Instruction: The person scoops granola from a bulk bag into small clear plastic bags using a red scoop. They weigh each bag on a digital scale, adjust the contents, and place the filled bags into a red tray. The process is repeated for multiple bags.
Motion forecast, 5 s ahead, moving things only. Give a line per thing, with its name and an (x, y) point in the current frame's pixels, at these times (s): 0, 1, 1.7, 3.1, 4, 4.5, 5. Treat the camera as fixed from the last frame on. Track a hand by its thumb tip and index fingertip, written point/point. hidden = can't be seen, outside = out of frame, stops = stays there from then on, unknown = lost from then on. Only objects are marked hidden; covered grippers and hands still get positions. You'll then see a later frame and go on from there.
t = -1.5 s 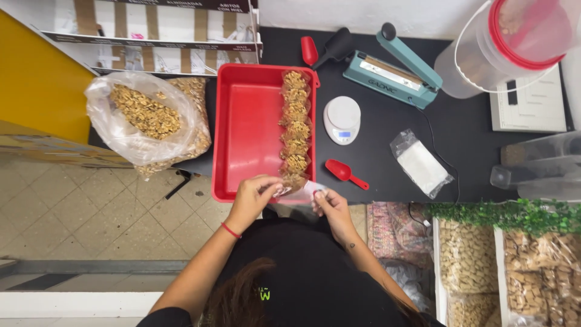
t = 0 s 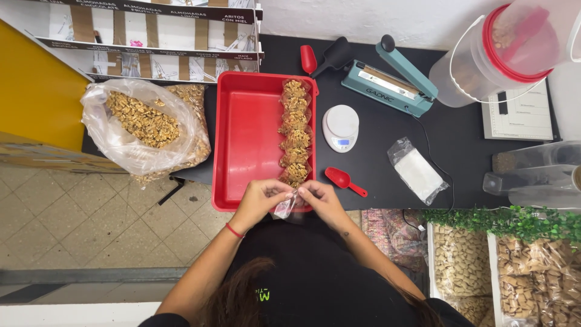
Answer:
small empty clear plastic bag: (290, 203) (331, 181) (333, 165) (331, 165) (328, 189) (330, 183) (328, 174)
left hand: (293, 196)/(294, 189) (325, 155)/(326, 153) (333, 156)/(333, 151) (325, 160)/(332, 152) (326, 177)/(328, 169) (323, 176)/(326, 166) (323, 168)/(323, 170)
right hand: (298, 189)/(294, 195) (327, 157)/(325, 162) (336, 158)/(336, 163) (338, 154)/(333, 163) (327, 172)/(326, 179) (333, 166)/(330, 175) (332, 168)/(328, 177)

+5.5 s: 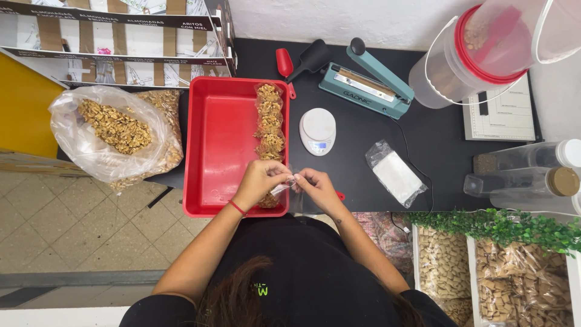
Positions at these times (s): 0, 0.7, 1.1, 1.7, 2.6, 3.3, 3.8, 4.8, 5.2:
small empty clear plastic bag: (292, 189) (295, 183) (298, 190) (292, 186) (301, 157) (302, 165) (294, 161) (293, 176) (293, 173)
left hand: (291, 179)/(291, 174) (287, 176)/(290, 167) (289, 167)/(287, 169) (288, 171)/(286, 166) (283, 155)/(282, 154) (289, 162)/(291, 154) (280, 159)/(276, 150) (276, 166)/(275, 161) (280, 171)/(279, 160)
right hand: (295, 175)/(293, 184) (302, 166)/(298, 175) (300, 166)/(296, 177) (295, 169)/(293, 178) (309, 161)/(311, 165) (310, 162)/(311, 169) (304, 167)/(302, 172) (310, 164)/(309, 167) (303, 168)/(306, 161)

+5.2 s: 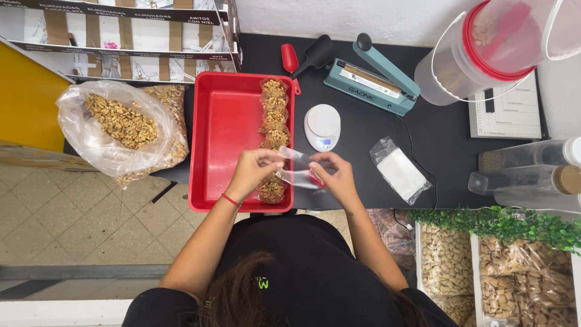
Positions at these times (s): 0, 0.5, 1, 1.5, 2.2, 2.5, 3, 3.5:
small empty clear plastic bag: (299, 169) (290, 174) (293, 176) (287, 177) (291, 176) (294, 166) hidden hidden
left hand: (285, 167)/(285, 156) (289, 172)/(291, 166) (290, 169)/(294, 167) (292, 165)/(287, 167) (289, 175)/(295, 162) (290, 161)/(293, 159) (301, 171)/(305, 172) (286, 173)/(288, 174)
right hand: (309, 164)/(311, 157) (294, 163)/(294, 166) (294, 165)/(293, 170) (291, 174)/(300, 172) (299, 174)/(297, 175) (293, 180)/(290, 171) (291, 190)/(297, 187) (284, 185)/(289, 176)

